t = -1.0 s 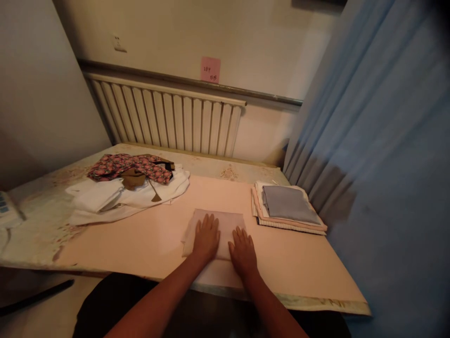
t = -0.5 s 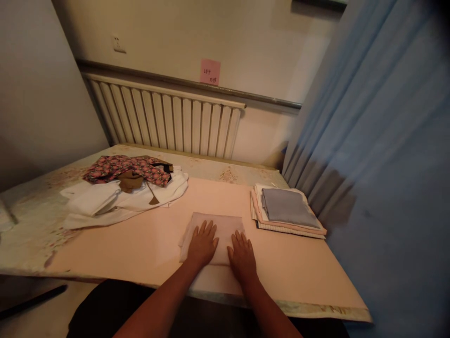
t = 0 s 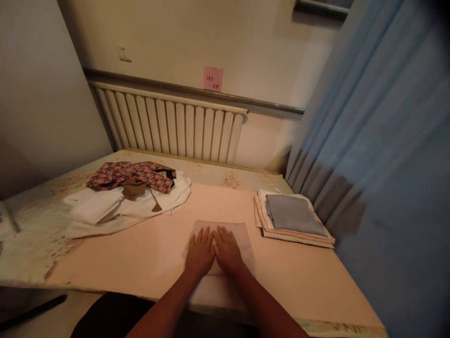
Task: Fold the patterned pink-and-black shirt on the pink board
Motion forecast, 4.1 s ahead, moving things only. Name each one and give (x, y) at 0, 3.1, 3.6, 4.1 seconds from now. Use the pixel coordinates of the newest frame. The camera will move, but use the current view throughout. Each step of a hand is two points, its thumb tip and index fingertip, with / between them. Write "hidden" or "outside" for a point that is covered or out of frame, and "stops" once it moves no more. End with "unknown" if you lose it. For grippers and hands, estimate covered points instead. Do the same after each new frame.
folded dusty-pink garment: (219, 246) (290, 210) (289, 210) (296, 214)
left hand: (212, 245)/(214, 233) (282, 207)/(277, 204) (280, 208)/(277, 209) (267, 214)/(266, 217)
right hand: (216, 244)/(215, 232) (315, 216)/(313, 213) (310, 203)/(309, 197) (287, 208)/(286, 202)

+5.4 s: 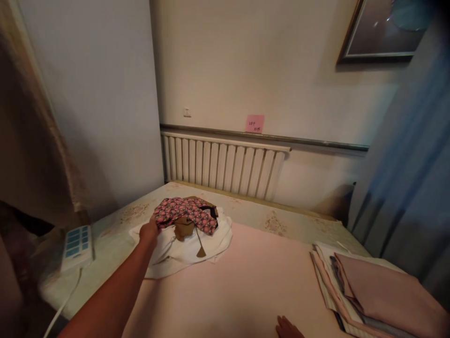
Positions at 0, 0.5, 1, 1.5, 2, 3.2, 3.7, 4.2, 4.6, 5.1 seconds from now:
patterned pink-and-black shirt: hidden hidden (202, 209) (220, 206) (258, 221) hidden (256, 256) (256, 253) (261, 271) (265, 279)

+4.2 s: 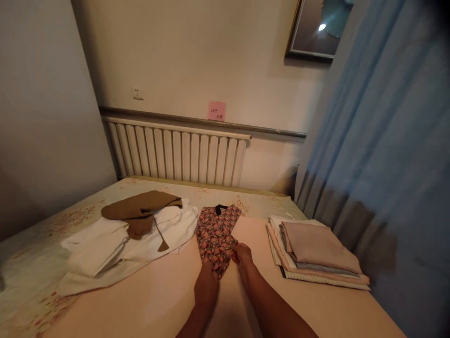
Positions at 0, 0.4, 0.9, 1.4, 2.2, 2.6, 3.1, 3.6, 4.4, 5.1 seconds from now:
patterned pink-and-black shirt: (217, 238) (221, 253) (224, 259) (233, 283) (230, 281) (230, 279) (229, 278) (232, 280) (233, 283) (233, 284)
left hand: (214, 271)/(215, 269) (201, 285)/(198, 282) (187, 286)/(186, 290) (183, 336)/(185, 327) (185, 295)/(186, 300) stops

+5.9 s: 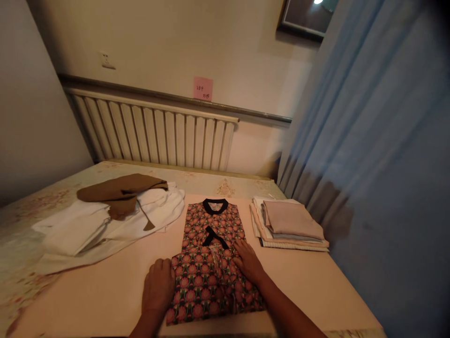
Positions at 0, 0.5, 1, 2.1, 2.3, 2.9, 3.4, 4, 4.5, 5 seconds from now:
left hand: (171, 266)/(171, 269) (176, 263)/(173, 265) (180, 263)/(178, 260) (186, 271)/(189, 262) (186, 267)/(188, 264) (186, 260)/(187, 257) (186, 246)/(186, 249) (174, 286)/(172, 275) (170, 298)/(173, 277) (211, 280)/(214, 262)
right hand: (236, 258)/(233, 244) (242, 299)/(238, 273) (247, 299)/(236, 288) (253, 268)/(249, 273) (254, 259)/(253, 265) (255, 260)/(255, 264) (253, 250)/(254, 258) (259, 268)/(258, 261) (266, 289)/(261, 276) (232, 283)/(228, 267)

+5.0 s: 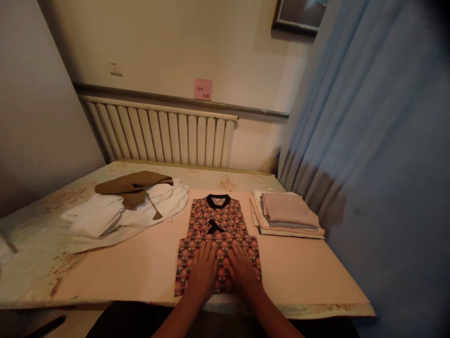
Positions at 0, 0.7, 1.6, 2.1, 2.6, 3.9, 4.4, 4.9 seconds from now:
left hand: (212, 261)/(214, 246) (203, 252)/(201, 238) unknown
right hand: (230, 263)/(227, 250) (240, 254)/(239, 242) (226, 258)/(226, 244) (243, 284)/(239, 267) (265, 284)/(261, 276) (258, 295)/(252, 280) (256, 306)/(242, 283) (258, 308)/(243, 283)

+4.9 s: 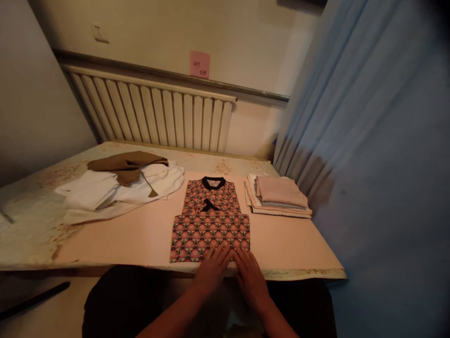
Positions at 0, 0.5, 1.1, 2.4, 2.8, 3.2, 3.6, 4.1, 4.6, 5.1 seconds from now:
left hand: (224, 265)/(234, 252) (210, 264)/(219, 255) (213, 259)/(215, 258) (211, 260)/(213, 260) (203, 261)/(208, 247) (200, 261)/(203, 244) (210, 250)/(212, 236) (204, 243)/(204, 228) (201, 226)/(201, 215) (202, 224)/(201, 214)

